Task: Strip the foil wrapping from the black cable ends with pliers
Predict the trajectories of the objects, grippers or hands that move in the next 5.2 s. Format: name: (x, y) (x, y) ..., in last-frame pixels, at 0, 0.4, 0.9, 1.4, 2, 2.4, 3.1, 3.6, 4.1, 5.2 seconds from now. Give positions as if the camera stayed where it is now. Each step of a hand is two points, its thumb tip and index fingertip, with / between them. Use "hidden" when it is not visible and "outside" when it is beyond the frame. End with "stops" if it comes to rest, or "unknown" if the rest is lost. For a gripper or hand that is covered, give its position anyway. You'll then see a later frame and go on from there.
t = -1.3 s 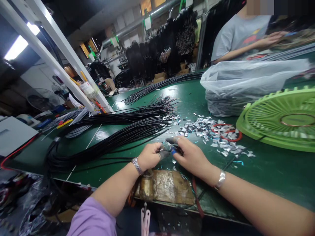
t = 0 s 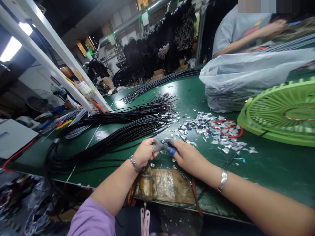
left hand: (168, 143)/(159, 147) (166, 142)/(159, 146) (166, 143)/(159, 146) (166, 142)/(160, 147) (169, 147)/(161, 150) (167, 145)/(161, 148) (167, 149)/(162, 150) (167, 149)/(163, 149) (168, 152)/(165, 151) (166, 150)/(162, 151)
right hand: (171, 149)/(167, 149) (172, 150)/(167, 149) (169, 146)/(169, 151) (169, 146)/(166, 150) (169, 146)/(166, 150) (170, 139)/(168, 145) (164, 150)/(160, 146) (164, 152)/(159, 144) (162, 151)/(163, 149) (166, 149)/(167, 152)

